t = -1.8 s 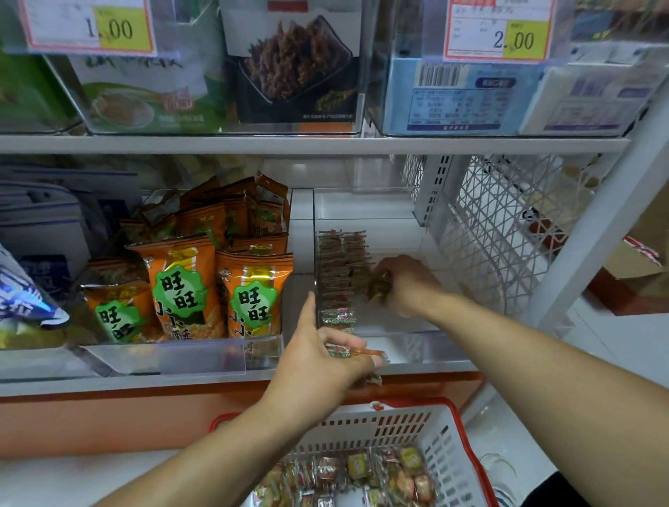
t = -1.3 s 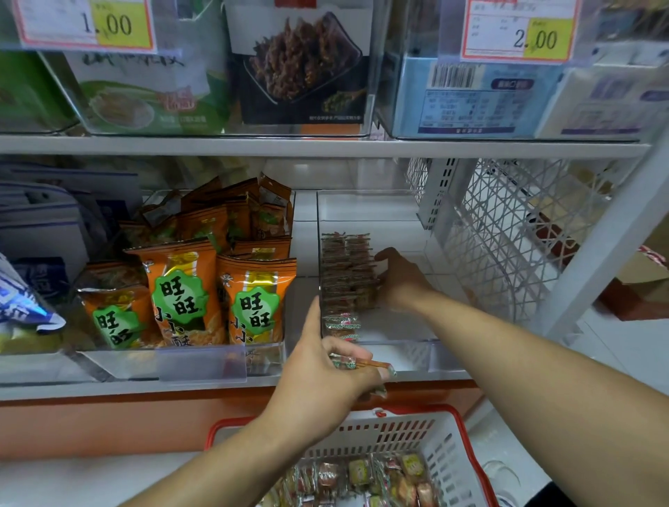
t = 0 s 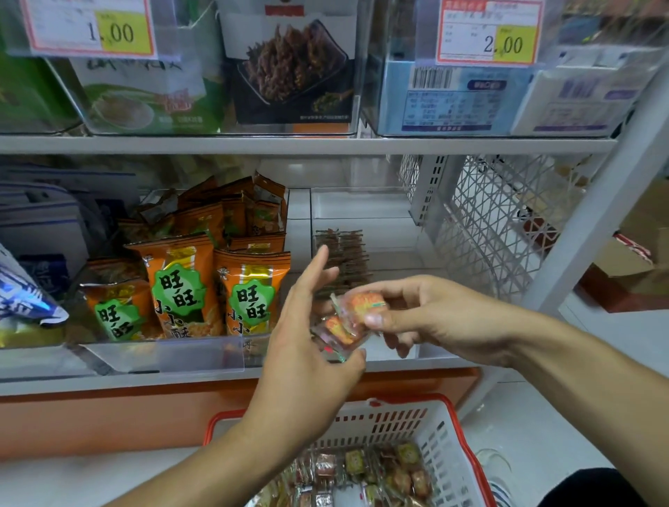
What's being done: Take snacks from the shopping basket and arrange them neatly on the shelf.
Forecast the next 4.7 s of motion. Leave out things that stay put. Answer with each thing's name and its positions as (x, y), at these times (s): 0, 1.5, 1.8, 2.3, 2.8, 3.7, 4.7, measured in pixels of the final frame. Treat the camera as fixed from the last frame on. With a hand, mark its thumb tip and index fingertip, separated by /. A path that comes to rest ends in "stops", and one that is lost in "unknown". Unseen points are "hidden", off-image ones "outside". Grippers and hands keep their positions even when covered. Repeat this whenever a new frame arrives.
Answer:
bunch of small wrapped snacks: (349, 320) (360, 305) (364, 274) (354, 286) (371, 291) (367, 283) hidden
left hand: (357, 349)/(338, 250) (355, 321)/(338, 300) (348, 310)/(330, 283) (338, 308)/(333, 273) unknown
right hand: (366, 322)/(342, 304) (372, 325)/(352, 302) (377, 283)/(351, 273) (362, 291)/(342, 276) (367, 306)/(370, 283) (367, 294)/(370, 262) outside

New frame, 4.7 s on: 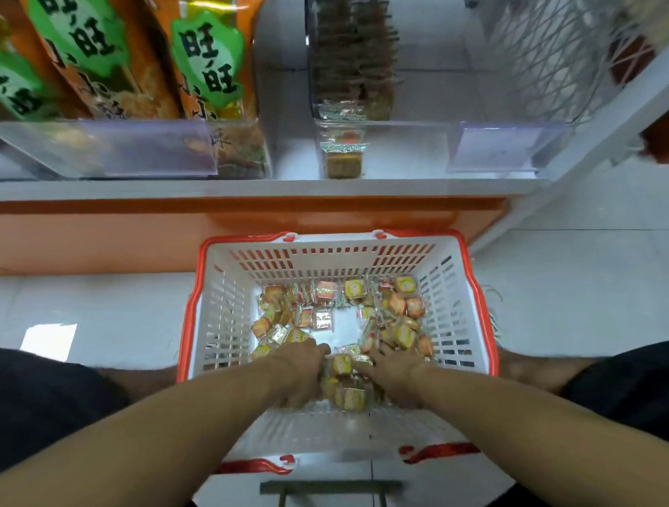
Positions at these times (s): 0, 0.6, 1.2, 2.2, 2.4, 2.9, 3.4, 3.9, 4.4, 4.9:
bunch of small wrapped snacks: hidden (371, 386) (366, 370) (460, 96) (458, 82) (425, 95) (422, 93) (435, 26) (418, 89) (389, 95)
bunch of small wrapped snacks: hidden (349, 381) (331, 389) (353, 167) (340, 160) (352, 182) (338, 164) (332, 124) (363, 147) (363, 165)
left hand: (318, 388)/(322, 359) (357, 399)/(362, 367) (344, 395)/(340, 363) (371, 143)/(408, 137) (352, 121)/(386, 96) (410, 123)/(400, 145) (388, 120)/(392, 118) (382, 62)/(379, 52) (394, 89)/(402, 79) (362, 103)/(393, 91)
right hand: (401, 391)/(357, 359) (383, 409)/(373, 394) (375, 384)/(362, 369) (437, 87)/(419, 72) (439, 69)/(421, 53) (394, 96)/(381, 93) (424, 51)/(370, 99) outside/(403, 40) (407, 113)/(422, 81) (397, 100)/(398, 66)

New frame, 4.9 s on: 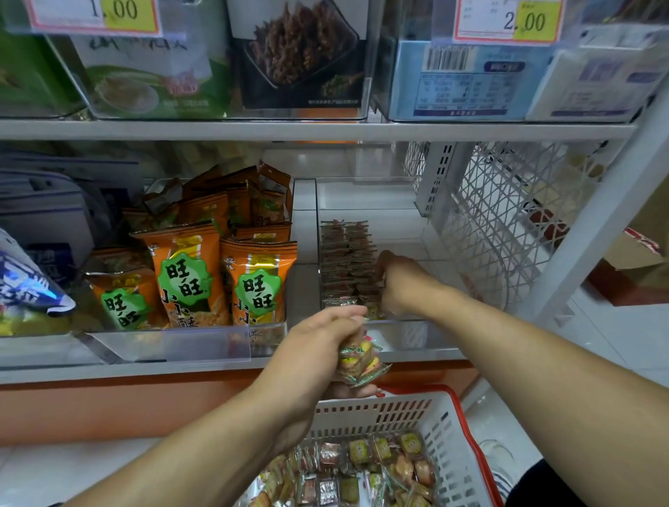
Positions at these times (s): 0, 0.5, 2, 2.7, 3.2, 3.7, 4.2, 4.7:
bunch of small wrapped snacks: (360, 360) (352, 329) (376, 314) (403, 297) (380, 326) (374, 327) stops
left hand: (356, 318)/(375, 312) (348, 308)/(341, 275) (349, 355)/(364, 305) (351, 332)/(304, 280) (360, 337)/(318, 280) (363, 341)/(320, 283) (359, 346)/(315, 293) outside/(331, 495)
right hand: (380, 293)/(378, 270) (354, 257)/(368, 262) (391, 341)/(366, 288) (403, 316)/(399, 281) (383, 308)/(389, 309) (376, 327)/(381, 310) (365, 319)/(383, 304) (396, 492)/(386, 481)

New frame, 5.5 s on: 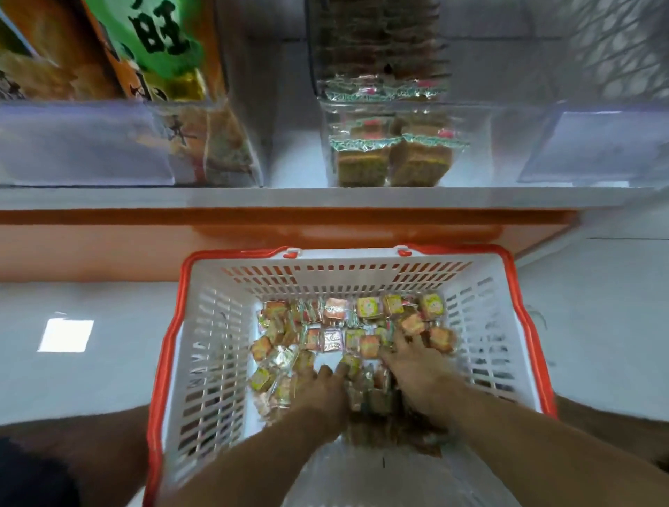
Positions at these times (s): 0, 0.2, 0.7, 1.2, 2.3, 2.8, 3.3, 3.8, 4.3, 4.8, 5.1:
bunch of small wrapped snacks: hidden (384, 372) (423, 332) (510, 176) (493, 192) (517, 166) (583, 107) (650, 46) (589, 47) hidden (575, 69)
bunch of small wrapped snacks: hidden (347, 391) (344, 321) (346, 287) (379, 284) (358, 230) (345, 215) (378, 234) (368, 230) (344, 189) (359, 239)
left hand: (336, 406)/(342, 369) (328, 393)/(338, 372) (366, 300)/(403, 295) (401, 230)/(433, 220) (482, 82)/(517, 100) (488, 12)/(463, 116) (416, 35)/(428, 96) (529, 47)/(448, 134) unknown
right hand: (418, 374)/(380, 344) (405, 375)/(384, 357) (383, 342)/(374, 313) (467, 47)/(467, 83) outside/(456, 82) (506, 27)/(421, 109) (663, 6)/(528, 6) unknown

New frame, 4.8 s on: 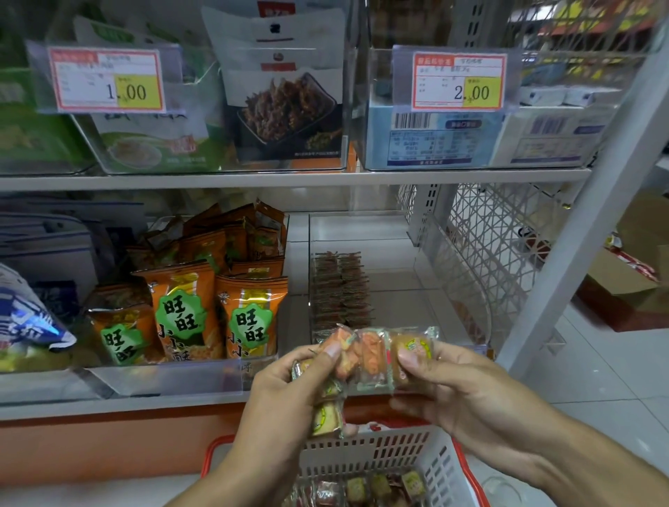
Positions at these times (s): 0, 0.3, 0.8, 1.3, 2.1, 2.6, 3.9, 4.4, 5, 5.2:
bunch of small wrapped snacks: (391, 356) (382, 368) (372, 392) (412, 354) (399, 372) (397, 383) (407, 356) (390, 371) (399, 370) (429, 341)
bunch of small wrapped snacks: (325, 406) (333, 421) (324, 427) (339, 411) (335, 417) (338, 420) (343, 404) (342, 411) (347, 419) (351, 401)
left hand: (346, 351)/(348, 358) (322, 380)/(331, 408) (370, 359)/(379, 360) (373, 385)/(364, 376) (357, 377)/(374, 369) (366, 365)/(379, 369) (376, 382)/(375, 367) (384, 387)/(380, 371) (382, 395)/(381, 375) (375, 386)/(374, 371)
right hand: (399, 361)/(378, 348) (402, 386)/(371, 339) (400, 405)/(351, 368) (406, 354)/(387, 352) (379, 387)/(373, 362) (376, 392)/(371, 362) (416, 373)/(392, 331) (396, 373)/(375, 370) (409, 378)/(381, 369) (441, 351)/(411, 342)

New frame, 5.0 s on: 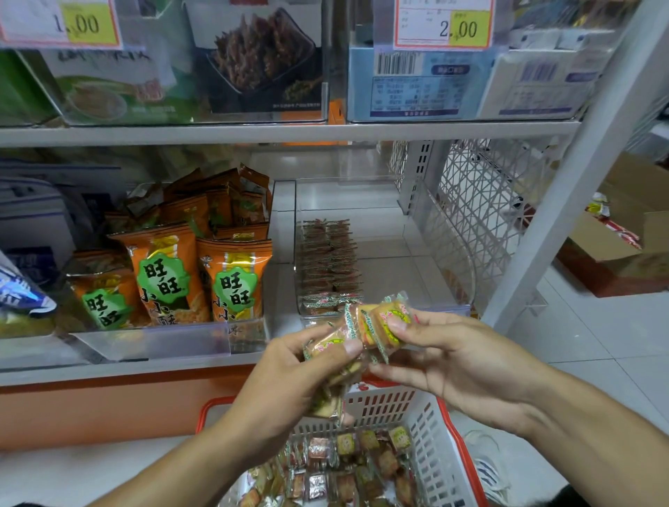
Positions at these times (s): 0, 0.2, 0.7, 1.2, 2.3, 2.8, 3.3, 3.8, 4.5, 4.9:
bunch of small wrapped snacks: (380, 325) (411, 297) (388, 345) (373, 343) (375, 390) (364, 372) (374, 298) (368, 242) (362, 237) (357, 236)
bunch of small wrapped snacks: (330, 372) (334, 356) (328, 382) (312, 383) (307, 370) (320, 384) (334, 360) (344, 314) stops
left hand: (363, 348)/(364, 332) (356, 340)/(357, 329) (363, 366)/(367, 352) (349, 320)/(365, 331) (356, 353)/(349, 363) (328, 331)/(328, 389) (345, 294)/(365, 331) (363, 290)/(361, 285) (366, 296)/(364, 291) (364, 289)/(360, 282)
right hand: (390, 332)/(364, 325) (421, 306)/(394, 299) (398, 344)/(367, 339) (400, 360)/(356, 336) (375, 420)/(346, 346) (367, 387)/(336, 365) (366, 328)/(365, 263) (374, 256)/(367, 236) (366, 239)/(369, 226) (373, 226)/(374, 204)

